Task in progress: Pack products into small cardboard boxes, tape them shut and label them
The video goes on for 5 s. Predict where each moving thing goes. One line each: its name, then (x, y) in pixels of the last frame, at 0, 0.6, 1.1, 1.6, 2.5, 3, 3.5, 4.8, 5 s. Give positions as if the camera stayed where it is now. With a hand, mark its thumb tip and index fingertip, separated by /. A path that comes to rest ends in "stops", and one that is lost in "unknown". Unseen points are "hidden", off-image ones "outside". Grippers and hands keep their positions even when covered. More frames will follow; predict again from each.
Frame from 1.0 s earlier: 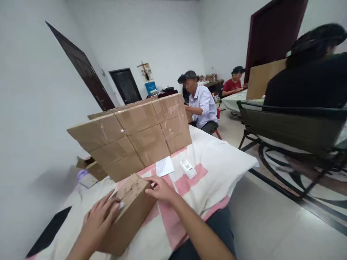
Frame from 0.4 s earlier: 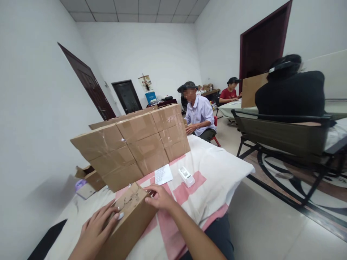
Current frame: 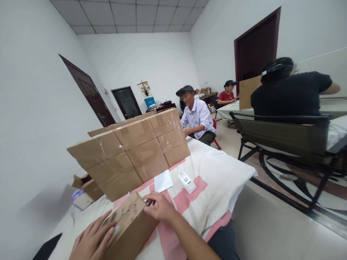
small taped cardboard box: (129, 227) (128, 231) (130, 228) (129, 225) (114, 234) (112, 240) (115, 235) stops
left hand: (110, 230)/(116, 223) (121, 233)/(120, 230) (125, 240)/(121, 225) unknown
right hand: (144, 211)/(141, 200) (144, 210)/(141, 201) (144, 211)/(141, 201) (140, 224)/(139, 215) (155, 198)/(155, 201) (153, 203)/(151, 202) (150, 208)/(147, 209) (154, 221)/(143, 205) (154, 216)/(144, 208)

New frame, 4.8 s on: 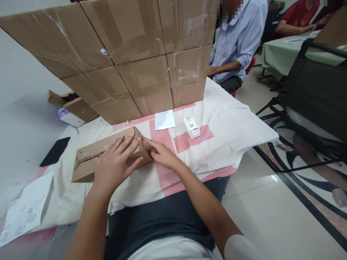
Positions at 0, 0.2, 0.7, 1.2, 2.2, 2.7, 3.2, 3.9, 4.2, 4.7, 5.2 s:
left hand: (140, 157)/(140, 139) (139, 160)/(140, 142) (138, 162)/(140, 144) stops
right hand: (152, 153)/(142, 137) (153, 149)/(142, 140) (154, 147)/(143, 144) (149, 147)/(143, 145) (148, 146)/(145, 145) (147, 147)/(146, 147) (145, 149)/(148, 148) (145, 149)/(146, 147) (145, 149)/(147, 146) (145, 148)/(147, 146) (146, 146)/(146, 146)

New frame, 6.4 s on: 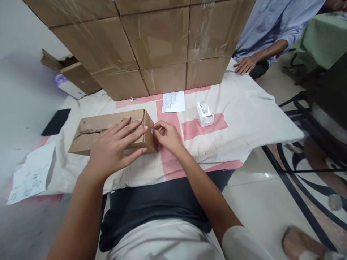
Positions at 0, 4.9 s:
small taped cardboard box: (113, 133) (133, 134)
left hand: (144, 148)/(148, 128) (88, 121)/(103, 109)
right hand: (155, 130)/(153, 130) (169, 142)/(167, 144)

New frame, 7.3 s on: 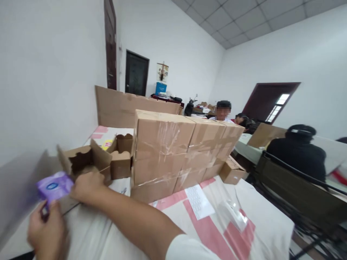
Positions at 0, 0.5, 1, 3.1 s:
cardboard box with notched flaps: (85, 170) (99, 197) outside outside
right hand: (72, 189)/(85, 188) outside/(120, 237) outside outside

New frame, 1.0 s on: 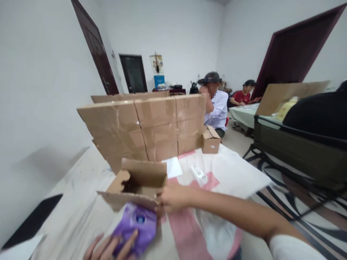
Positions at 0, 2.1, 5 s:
cardboard box with notched flaps: (138, 188) (189, 250) outside
purple tissue pack: (136, 226) hidden outside
right hand: (155, 214)/(162, 208) (202, 203)/(201, 206) (194, 245)/(196, 196)

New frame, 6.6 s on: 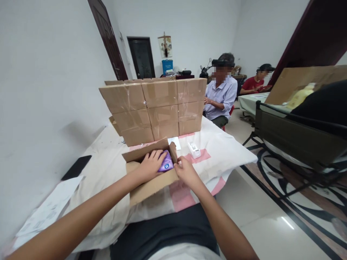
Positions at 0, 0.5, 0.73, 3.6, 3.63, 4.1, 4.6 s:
cardboard box with notched flaps: (152, 172) (154, 173) (154, 171) (154, 156) stops
purple tissue pack: (164, 162) (158, 169) (158, 169) hidden hidden hidden hidden
left hand: (164, 169)/(167, 155) (154, 166)/(154, 169) (112, 164)/(124, 167) (197, 155)/(192, 141) stops
right hand: (175, 165)/(174, 163) (177, 162)/(175, 158) (176, 158)/(172, 158) (196, 150)/(199, 155) stops

